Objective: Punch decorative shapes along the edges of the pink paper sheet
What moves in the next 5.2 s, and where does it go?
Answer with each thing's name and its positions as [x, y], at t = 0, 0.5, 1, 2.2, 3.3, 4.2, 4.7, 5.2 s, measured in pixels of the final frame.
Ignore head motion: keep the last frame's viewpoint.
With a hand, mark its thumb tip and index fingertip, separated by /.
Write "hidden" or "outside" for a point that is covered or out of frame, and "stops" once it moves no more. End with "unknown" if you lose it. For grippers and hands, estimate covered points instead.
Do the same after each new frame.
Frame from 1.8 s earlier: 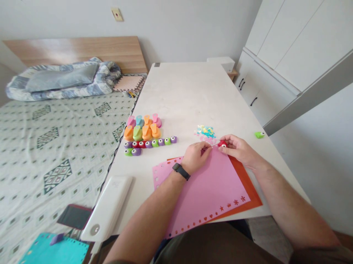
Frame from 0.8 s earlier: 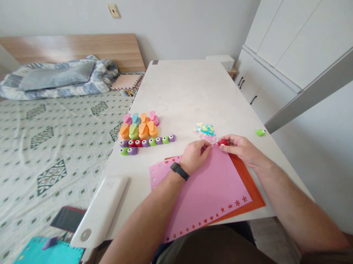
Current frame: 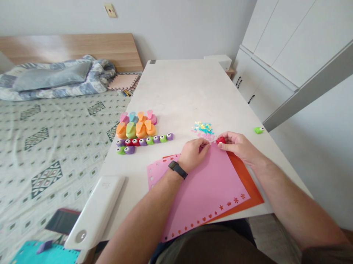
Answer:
small red craft punch: [221, 142] [221, 142] [220, 142] [221, 143] [222, 139] [226, 136] [229, 139] [229, 141]
left hand: [209, 145]/[209, 147] [209, 146]/[209, 147] [221, 152]/[213, 144] [225, 151]/[220, 147] [212, 144]/[215, 142] [210, 144]/[213, 142] [213, 143]/[214, 143] [217, 145]/[217, 144]
right hand: [217, 146]/[219, 142] [217, 146]/[218, 142] [217, 146]/[217, 142] [220, 150]/[215, 142] [220, 144]/[218, 139] [224, 138]/[222, 135] [221, 139]/[221, 142] [219, 142]/[219, 145]

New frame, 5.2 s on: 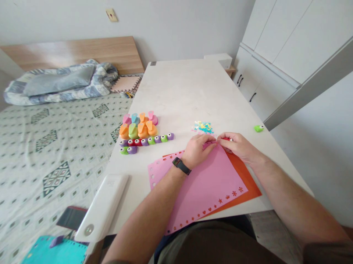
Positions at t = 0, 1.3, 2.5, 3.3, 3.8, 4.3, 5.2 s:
left hand: [215, 143]/[216, 142] [216, 145]/[216, 145] [215, 143]/[215, 143] [216, 144]/[216, 140] [215, 143]/[215, 144] [212, 141]/[212, 142] [198, 132]/[200, 134]

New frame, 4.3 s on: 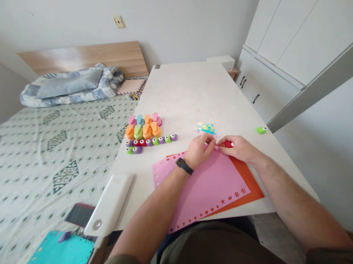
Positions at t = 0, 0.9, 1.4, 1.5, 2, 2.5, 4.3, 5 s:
small red craft punch: [229, 144] [227, 143] [228, 142] [228, 142] [227, 139] [216, 146] [144, 150] [144, 150]
small green craft punch: [261, 131] [261, 131] [261, 131] [261, 131] [261, 131] [261, 131] [260, 130] [228, 132]
left hand: [214, 142]/[214, 143] [201, 133]/[202, 135] [210, 143]/[211, 140] [209, 145]/[211, 142] [214, 149]/[212, 141] [219, 150]/[218, 143] [190, 148]/[185, 142] [206, 151]/[204, 146]
right hand: [218, 148]/[218, 147] [221, 145]/[219, 146] [222, 144]/[220, 146] [222, 143]/[221, 145] [227, 138]/[221, 135] [220, 144]/[215, 139] [262, 126]/[266, 125] [227, 135]/[227, 127]

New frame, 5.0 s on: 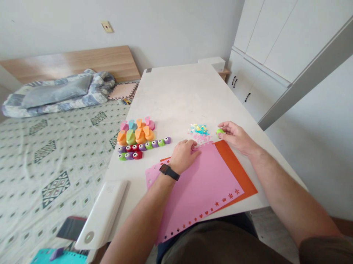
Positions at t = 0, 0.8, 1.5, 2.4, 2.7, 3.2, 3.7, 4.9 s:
pink paper sheet: [195, 185] [199, 180] [208, 179] [209, 190] [208, 190] [209, 193] stops
small green craft punch: [220, 132] [222, 127] [221, 127] [202, 133] [202, 135] [200, 139] [201, 141] [202, 142]
left hand: [199, 152]/[198, 147] [189, 139]/[187, 144] [195, 142]/[192, 148] [196, 145]/[197, 151] [197, 146]/[197, 152] [197, 145]/[196, 153] [198, 145]/[193, 155] [199, 145]/[192, 156]
right hand: [218, 135]/[218, 127] [220, 132]/[221, 125] [220, 133]/[221, 125] [200, 137]/[199, 128] [202, 139]/[200, 130] [200, 145]/[198, 136] [201, 146]/[197, 138] [202, 148]/[198, 142]

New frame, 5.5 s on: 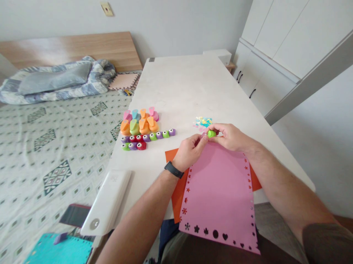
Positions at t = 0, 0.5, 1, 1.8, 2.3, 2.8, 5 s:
pink paper sheet: [218, 187] [217, 187] [216, 187] [215, 188] [215, 187] [214, 187] [213, 192]
small green craft punch: [212, 133] [209, 136] [208, 135] [211, 124] [212, 123] [212, 123] [149, 146]
left hand: [209, 138]/[207, 145] [214, 143]/[207, 138] [213, 143]/[207, 139] [204, 140]/[203, 142] [203, 141]/[203, 143] [202, 141]/[201, 143] [202, 142]/[199, 144]
right hand: [210, 140]/[206, 135] [210, 141]/[203, 136] [211, 141]/[203, 136] [213, 121]/[209, 123] [214, 118]/[210, 125] [213, 120]/[210, 121] [144, 150]/[146, 148]

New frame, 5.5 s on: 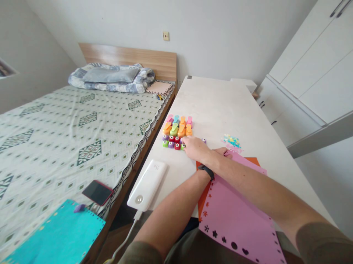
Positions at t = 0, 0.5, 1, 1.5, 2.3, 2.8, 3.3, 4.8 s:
pink paper sheet: [238, 204] [239, 203] [238, 201] [237, 199] [241, 196] [241, 194] stops
large pink lever punch: [190, 121] [190, 121] [190, 121] [205, 116] [244, 143] [242, 144] stops
left hand: [230, 156]/[226, 158] [228, 156]/[229, 159] [227, 156]/[228, 159] [229, 155]/[227, 158] [232, 149]/[227, 155] stops
right hand: [184, 148]/[183, 146] [193, 125]/[193, 120] [191, 123]/[188, 121] [205, 120]/[208, 117] [254, 141]/[247, 136] [251, 142]/[244, 137] stops

